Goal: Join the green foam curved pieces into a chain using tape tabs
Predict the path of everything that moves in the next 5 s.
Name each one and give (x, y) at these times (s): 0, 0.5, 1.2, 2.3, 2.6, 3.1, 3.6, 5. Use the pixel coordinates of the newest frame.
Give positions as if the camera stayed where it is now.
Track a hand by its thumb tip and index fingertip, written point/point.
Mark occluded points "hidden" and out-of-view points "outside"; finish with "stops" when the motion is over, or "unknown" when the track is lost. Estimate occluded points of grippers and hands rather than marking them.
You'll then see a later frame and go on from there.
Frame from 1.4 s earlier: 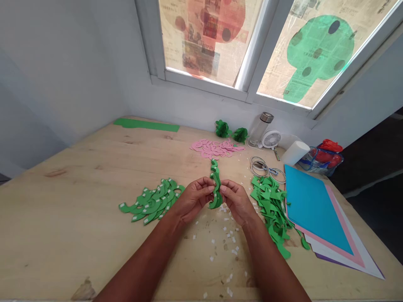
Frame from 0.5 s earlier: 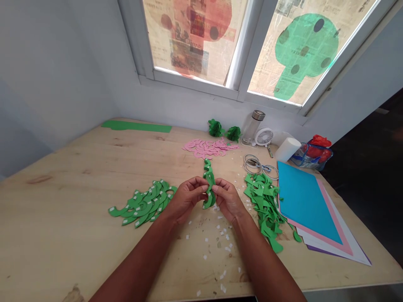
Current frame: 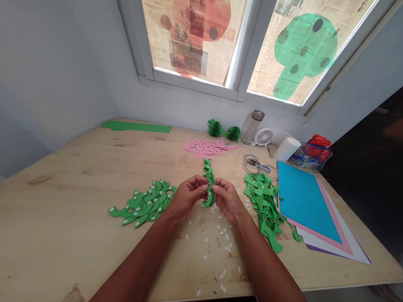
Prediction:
left hand: (210, 187)/(208, 185) (211, 187)/(208, 183) (213, 191)/(211, 188) (214, 193)/(215, 187) (215, 190)/(214, 187) (203, 183)/(199, 182) (208, 184)/(207, 182) (207, 185)/(207, 188)
right hand: (213, 187)/(212, 185) (214, 186)/(213, 185) (216, 182)/(215, 188) (216, 183)/(215, 188) (215, 184)/(213, 190) (213, 185)/(212, 190) (212, 186)/(210, 191) (210, 190)/(206, 192)

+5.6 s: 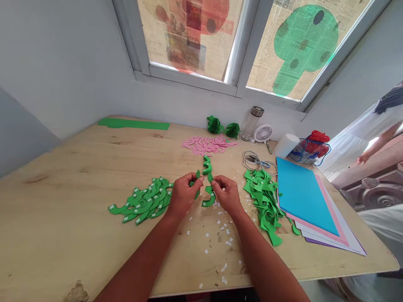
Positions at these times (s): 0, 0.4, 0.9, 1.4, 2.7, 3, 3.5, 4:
stack of taped green foam curved pieces: (210, 192) (213, 189) (212, 191) (210, 194) (205, 199) (209, 192) (214, 188) (213, 187)
single green foam curved piece: (197, 181) (200, 186) (196, 188) (199, 189) (198, 182) (204, 175) hidden hidden
left hand: (205, 179)/(203, 185) (210, 183)/(208, 183) (209, 183)/(205, 182) (212, 182)/(208, 176) (198, 172)/(199, 171) (203, 178)/(201, 181) (212, 189)/(209, 194) (213, 186)/(208, 191)
right hand: (211, 183)/(209, 185) (215, 179)/(213, 183) (213, 180)/(213, 183) (211, 182)/(210, 185) (205, 187)/(202, 191) (211, 182)/(209, 185) (217, 178)/(214, 179) (216, 178)/(212, 180)

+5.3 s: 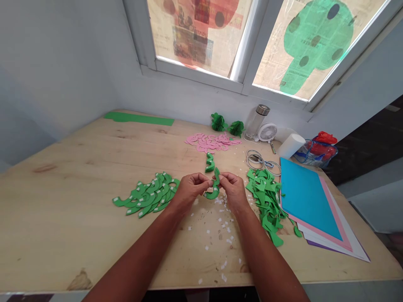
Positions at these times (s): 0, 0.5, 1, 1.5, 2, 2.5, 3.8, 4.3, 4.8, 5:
stack of taped green foam curved pieces: (215, 185) (215, 184) (215, 184) (215, 184) (215, 184) (215, 185) (213, 187) (210, 199) stops
left hand: (215, 183)/(209, 187) (215, 182)/(212, 181) (215, 183)/(214, 179) (216, 183)/(214, 181) (215, 182)/(213, 181) (216, 183)/(213, 181) (211, 181)/(212, 174) (210, 187)/(211, 181) (211, 190)/(211, 183) (210, 190)/(210, 184)
right hand: (218, 176)/(214, 177) (218, 176)/(215, 177) (219, 176)/(215, 176) (218, 176)/(215, 176) (220, 175)/(215, 177) (218, 175)/(215, 177) (214, 179)/(213, 181) (210, 190)/(209, 191) stops

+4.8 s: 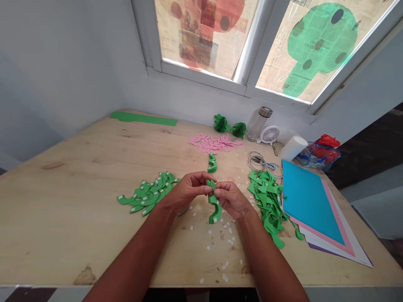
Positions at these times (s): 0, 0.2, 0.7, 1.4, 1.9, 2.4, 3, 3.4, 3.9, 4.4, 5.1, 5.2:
stack of taped green foam curved pieces: (215, 202) (215, 202) (214, 198) (212, 195) (211, 196) (212, 195) (210, 198) (211, 196) (211, 196) (218, 187) (214, 180) (213, 179)
left hand: (214, 190)/(214, 184) (213, 190)/(213, 184) (213, 187)/(216, 175) (214, 183)/(212, 174) (211, 182)/(210, 173) (207, 174)/(212, 173) (209, 178)/(207, 182) (209, 173)/(208, 182) (210, 175)/(205, 185) (218, 184)/(215, 188) (213, 179)/(210, 181) (212, 177)/(210, 180)
right hand: (214, 192)/(212, 192) (213, 193)/(212, 192) (213, 189)/(213, 191) (210, 186)/(210, 190) (209, 187)/(209, 191) (211, 186)/(210, 189) (207, 188)/(206, 192) (209, 188)/(208, 192) (209, 188)/(209, 192) (219, 178)/(218, 181) stops

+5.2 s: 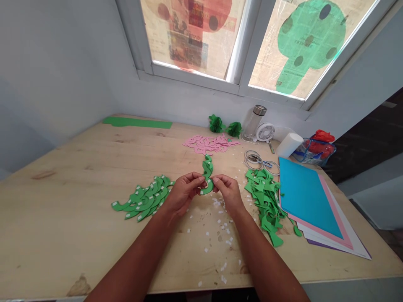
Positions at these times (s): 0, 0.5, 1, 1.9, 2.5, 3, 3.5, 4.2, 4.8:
left hand: (207, 179)/(204, 182) (206, 179)/(204, 182) (208, 179)/(206, 182) (208, 180)/(206, 176) (208, 181)/(211, 180) (210, 184)/(213, 178) (207, 178)/(208, 175) (207, 181)/(207, 178) (208, 182)/(208, 178)

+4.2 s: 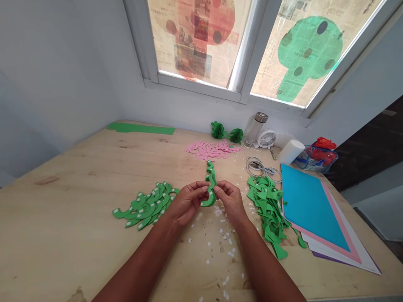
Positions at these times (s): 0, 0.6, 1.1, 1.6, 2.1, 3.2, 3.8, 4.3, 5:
left hand: (210, 189)/(210, 186) (211, 190)/(211, 186) (212, 190)/(211, 188) (211, 185)/(213, 187) (213, 186)/(216, 185) (219, 192)/(216, 185) (218, 193)/(216, 186) (219, 193)/(215, 187) (215, 189)/(208, 180)

